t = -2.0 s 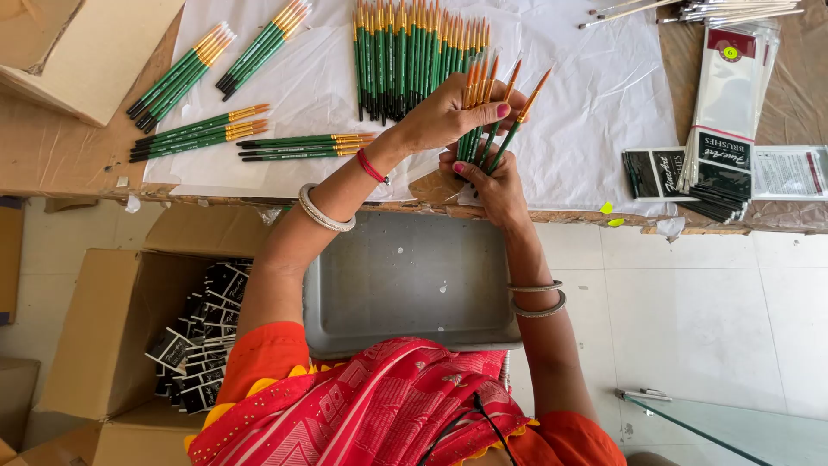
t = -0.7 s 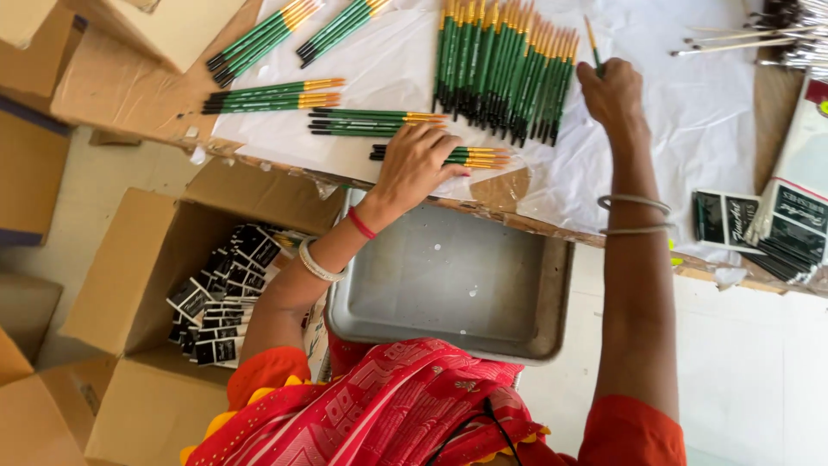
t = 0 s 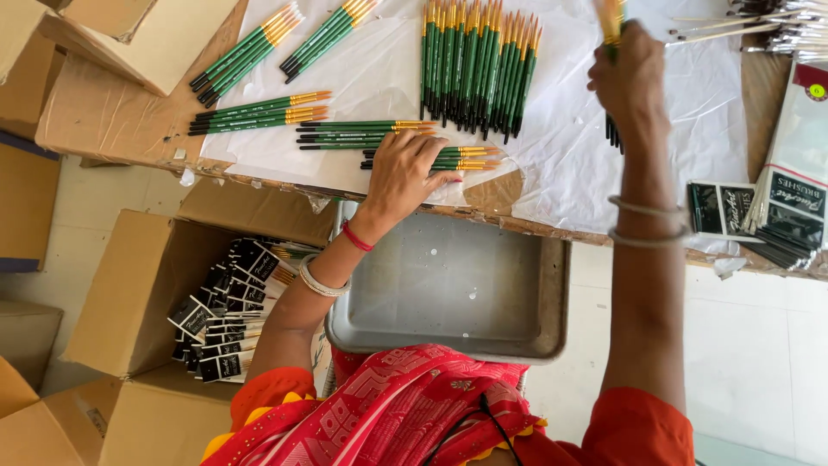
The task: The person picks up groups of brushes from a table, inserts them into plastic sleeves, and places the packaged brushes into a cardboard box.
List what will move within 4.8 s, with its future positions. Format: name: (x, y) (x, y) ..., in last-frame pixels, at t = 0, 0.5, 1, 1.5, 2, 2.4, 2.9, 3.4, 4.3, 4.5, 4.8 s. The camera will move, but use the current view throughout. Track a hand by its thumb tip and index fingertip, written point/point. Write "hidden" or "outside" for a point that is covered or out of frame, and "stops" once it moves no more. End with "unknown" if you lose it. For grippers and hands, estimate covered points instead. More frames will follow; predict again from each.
bunch of green paintbrushes: (433, 159) (461, 145) stops
bunch of green paintbrushes: (612, 71) (591, 148) (592, 144) (592, 140) (593, 139) (585, 133) (553, 105) (547, 157) (581, 153) stops
bunch of green paintbrushes: (615, 71) (620, 159) (629, 152) (632, 149) (631, 148) (630, 147) (685, 175) (688, 147) (586, 138) (580, 131) (574, 132)
left hand: (462, 181)/(445, 144) (608, 147)/(622, 109) (627, 136)/(642, 125) (623, 132)/(634, 119) (622, 125)/(634, 113) (610, 136)/(616, 129) (581, 121)/(584, 134) (566, 170)/(541, 145) (611, 148)/(610, 132) (602, 140)/(605, 129) (604, 145)/(610, 123)
right hand: (606, 52)/(609, 52) (554, 185)/(550, 170) (550, 190)/(553, 171) (552, 186)/(554, 168) (549, 186)/(552, 169) (546, 186)/(549, 167) (611, 162)/(606, 152) (652, 178)/(621, 171) (534, 181)/(534, 181) stops

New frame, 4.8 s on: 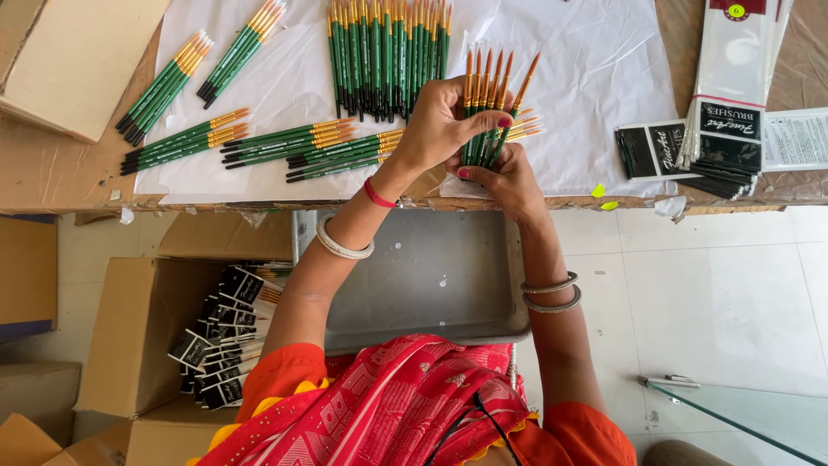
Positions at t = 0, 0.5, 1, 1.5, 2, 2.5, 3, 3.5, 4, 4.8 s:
bunch of green paintbrushes: (484, 111) (475, 109) (446, 111) (593, 84) (627, 110) stops
bunch of green paintbrushes: hidden hidden hidden hidden hidden hidden (483, 33) (567, 114) (508, 116) (504, 115)
bunch of green paintbrushes: hidden hidden hidden hidden hidden hidden hidden (584, 121) (547, 118) (545, 116)
single green paintbrush: (515, 110) (513, 107) (601, 115) (733, 171) (736, 141) (468, 4) (485, 7) hidden hidden hidden
left hand: (506, 122)/(510, 96) (495, 109)/(501, 95) (469, 118)/(482, 130) (606, 103)/(577, 78) (590, 159)/(601, 158) (454, 417)/(471, 436) (432, 441)/(449, 438) (487, 100)/(493, 60) (532, 120)/(532, 118) (518, 100)/(515, 95)
right hand: (462, 172)/(459, 164) (460, 170)/(455, 162) (520, 158)/(516, 127) (698, 138)/(664, 140) (682, 132)/(668, 122) (469, 28)/(481, 32) (485, 24)/(502, 19) (524, 155)/(517, 152) (489, 178)/(486, 169) (484, 176)/(479, 155)

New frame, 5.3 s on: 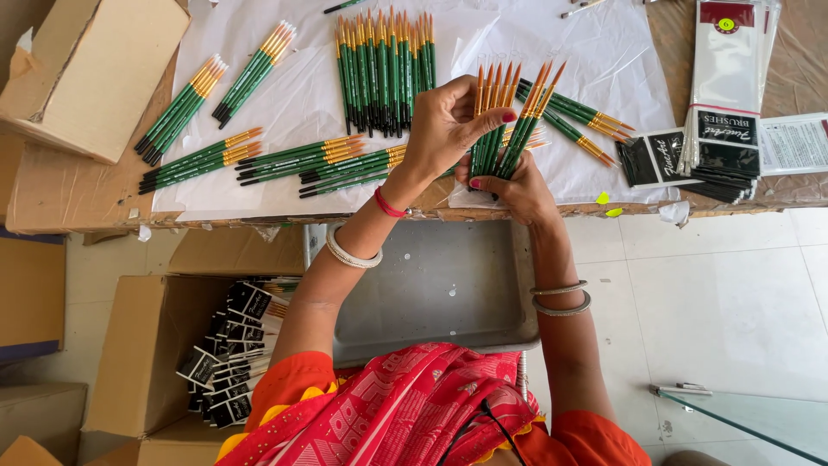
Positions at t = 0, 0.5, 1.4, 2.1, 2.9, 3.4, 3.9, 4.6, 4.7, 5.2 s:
bunch of green paintbrushes: (490, 123) (487, 120) (490, 118) (539, 124) (596, 61) (555, 57) stops
bunch of green paintbrushes: (528, 123) (529, 119) (530, 118) (670, 132) (651, 125) (588, 132) (422, 40) (556, 124) (530, 149) (475, 134)
left hand: (511, 116)/(502, 97) (505, 116)/(514, 105) (506, 127)/(511, 117) (561, 135)/(539, 147) (638, 10)/outside (607, 118)/(617, 81) (305, 152)/(320, 144) (314, 160)/(329, 155) (321, 158)/(334, 153) (490, 130)/(490, 93)
right hand: (471, 185)/(466, 168) (472, 181)/(470, 165) (475, 178)/(477, 166) (613, 139)/(584, 157) (612, 165)/(606, 151) (544, 162)/(545, 156) (417, 69)/(440, 66) (500, 152)/(495, 147) (491, 186)/(482, 180) (450, 190)/(443, 178)

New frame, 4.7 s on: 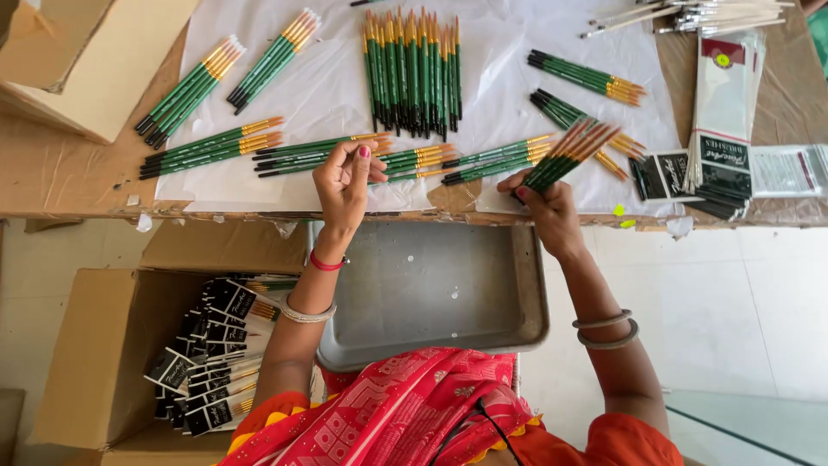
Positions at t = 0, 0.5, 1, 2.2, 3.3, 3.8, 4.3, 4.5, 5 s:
bunch of green paintbrushes: (563, 158) (517, 140) (505, 140) (515, 144) (702, 234) (730, 260) (751, 282) (724, 294) (536, 240)
clear plastic sleeve with black label: (758, 173) (758, 173) (758, 173) (758, 173) (758, 173) (752, 187) (750, 255) (703, 288) (488, 265)
clear plastic sleeves with black labels: (761, 171) (761, 171) (761, 171) (761, 171) (761, 171) (751, 187) (748, 255) (701, 288) (487, 265)
left hand: (367, 149)/(377, 146) (541, 136)/(538, 104) (534, 131)/(544, 125) (538, 147)/(552, 128) (600, 183)/(589, 172) (643, 210)/(648, 174) (671, 276)/(704, 257) (615, 316)/(671, 312) (486, 230)/(460, 174)
right hand: (521, 190)/(514, 184) (482, 192)/(476, 179) (473, 193)/(466, 180) (479, 198)/(474, 186) (677, 201)/(650, 215) (706, 242)/(692, 223) (755, 285)/(721, 248) (741, 316)/(688, 259) (484, 257)/(487, 252)

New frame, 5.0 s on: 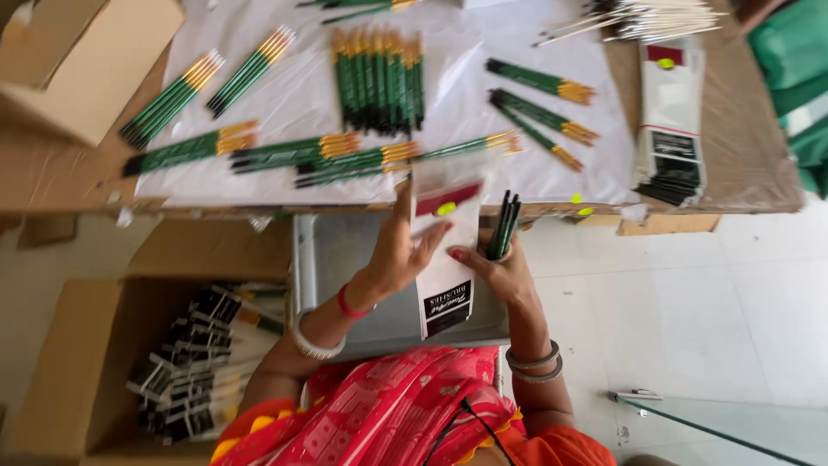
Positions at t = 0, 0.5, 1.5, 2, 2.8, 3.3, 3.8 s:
bunch of green paintbrushes: (502, 233) (458, 223) (441, 263) (463, 240) (483, 195) (456, 173) (419, 158)
clear plastic sleeve with black label: (446, 252) (391, 244) (378, 264) (374, 272) (382, 205) (372, 194) (374, 196)
clear plastic sleeves with black labels: (446, 252) (389, 238) (380, 259) (377, 266) (379, 200) (369, 188) (371, 187)
left hand: (448, 222)/(417, 169) (370, 220)/(369, 218) (389, 238)/(397, 204) (409, 280)/(409, 252) (400, 237)/(409, 222) (403, 221)/(397, 211) (402, 214)/(396, 207)
right hand: (454, 252)/(458, 248) (432, 246)/(421, 241) (415, 281)/(429, 289) (429, 230)/(427, 230) (441, 182)/(440, 199) (421, 157)/(422, 182) (396, 146)/(401, 163)

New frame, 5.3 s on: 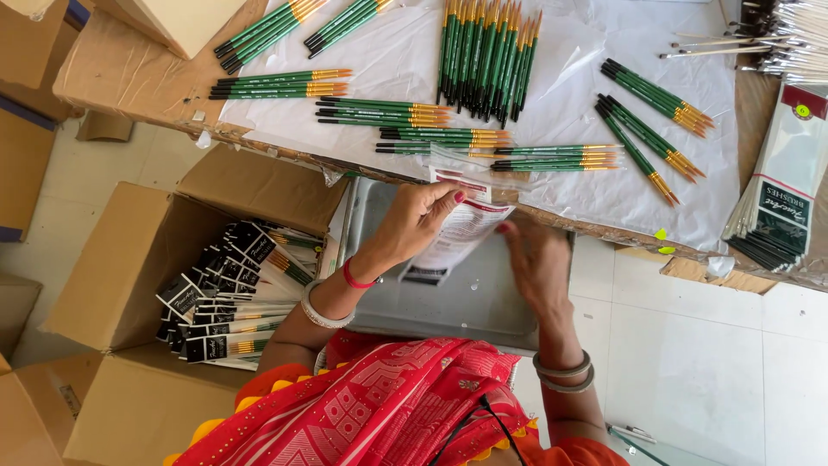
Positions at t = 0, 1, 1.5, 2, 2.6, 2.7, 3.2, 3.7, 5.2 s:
bunch of green paintbrushes: (554, 158) (554, 158) (554, 158) (554, 158) (554, 158) (554, 158) (554, 158) (563, 166) (633, 160)
clear plastic sleeve with black label: (453, 236) (516, 244) (485, 256) (486, 227) (533, 270) stops
clear plastic sleeves with black labels: (459, 194) (491, 217) (485, 183) (489, 150) (527, 198) (536, 202) (500, 248) (489, 255) (521, 184)
left hand: (461, 199)/(471, 194) (480, 247)/(505, 231) (476, 219)/(492, 213) (486, 190)/(486, 182) (522, 217)/(537, 186) (526, 215)/(543, 195) (492, 286)/(499, 276) (484, 301)/(493, 289) (522, 213)/(513, 206)
right hand: (503, 226)/(503, 225) (606, 267)/(610, 241) (531, 224)/(538, 226) (535, 200)/(531, 196) (556, 229)/(553, 199) (587, 196)/(565, 203) (578, 223)/(559, 213) (560, 168)/(559, 162) (644, 115)/(621, 138)

